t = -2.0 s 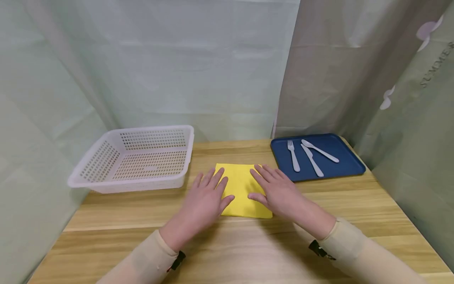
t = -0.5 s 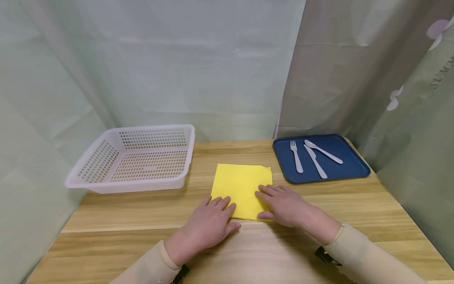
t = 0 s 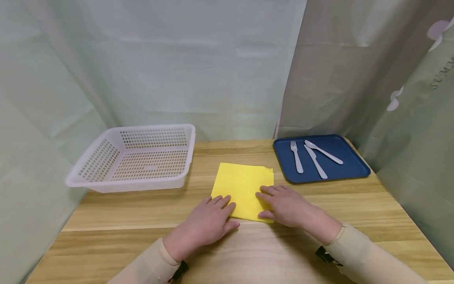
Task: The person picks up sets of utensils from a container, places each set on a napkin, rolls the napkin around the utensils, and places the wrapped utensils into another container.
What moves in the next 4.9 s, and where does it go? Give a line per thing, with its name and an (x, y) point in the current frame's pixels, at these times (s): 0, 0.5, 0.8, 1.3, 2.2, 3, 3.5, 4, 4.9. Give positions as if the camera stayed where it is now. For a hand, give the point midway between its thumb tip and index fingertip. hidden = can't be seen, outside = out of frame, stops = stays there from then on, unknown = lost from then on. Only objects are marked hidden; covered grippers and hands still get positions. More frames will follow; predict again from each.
left hand: (228, 216) (227, 214) (226, 213) (224, 211) (236, 213) (229, 211) (226, 208) (226, 205) (224, 203)

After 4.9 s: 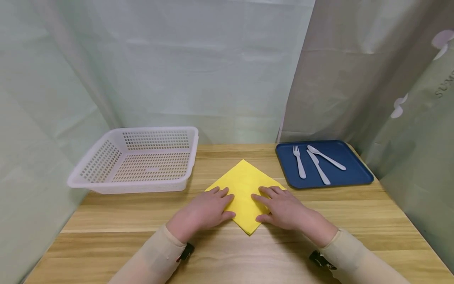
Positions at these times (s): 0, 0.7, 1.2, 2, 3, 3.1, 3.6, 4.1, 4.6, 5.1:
right hand: (247, 208) (249, 210) (257, 193) (281, 169) (290, 164) (290, 163) (290, 163) (289, 166) (289, 166) (283, 165)

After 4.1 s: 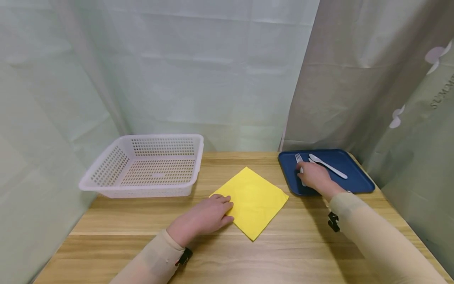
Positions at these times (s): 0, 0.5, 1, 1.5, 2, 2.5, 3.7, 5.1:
white plastic fork: (302, 169) (302, 170) (295, 168) (283, 168) (271, 172) (259, 175) (246, 182) (246, 187)
right hand: (291, 172) (291, 173) (284, 172) (273, 172) (261, 177) (248, 181) (236, 187) (240, 199)

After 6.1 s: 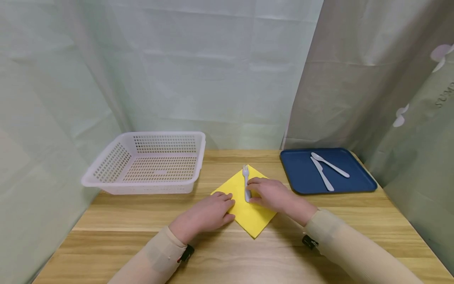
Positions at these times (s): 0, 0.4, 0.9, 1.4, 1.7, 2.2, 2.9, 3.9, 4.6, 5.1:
right hand: (241, 197) (240, 195) (240, 195) (240, 194) (242, 190) (251, 184) (259, 179) (277, 174) (290, 173) (299, 172)

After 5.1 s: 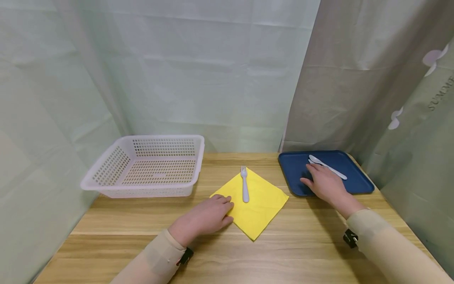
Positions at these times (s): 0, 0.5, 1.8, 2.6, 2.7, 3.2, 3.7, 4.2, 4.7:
white plastic knife: (311, 162) (311, 162) (319, 174) (318, 174) (318, 174) (317, 174) (314, 174) (303, 169) (290, 170)
right hand: (297, 174) (306, 174) (315, 182) (317, 182) (317, 182) (316, 183) (312, 180) (299, 175) (287, 174)

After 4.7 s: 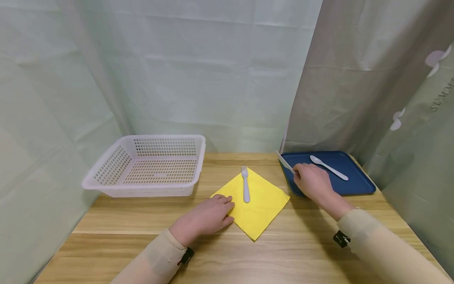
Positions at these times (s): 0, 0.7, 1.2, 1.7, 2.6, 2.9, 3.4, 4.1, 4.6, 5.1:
white plastic knife: (292, 170) (276, 173) (269, 176) (261, 181) (255, 185) stops
right hand: (288, 174) (270, 177) (262, 179) (254, 182) (247, 187) (247, 187) (247, 187) (239, 194) stops

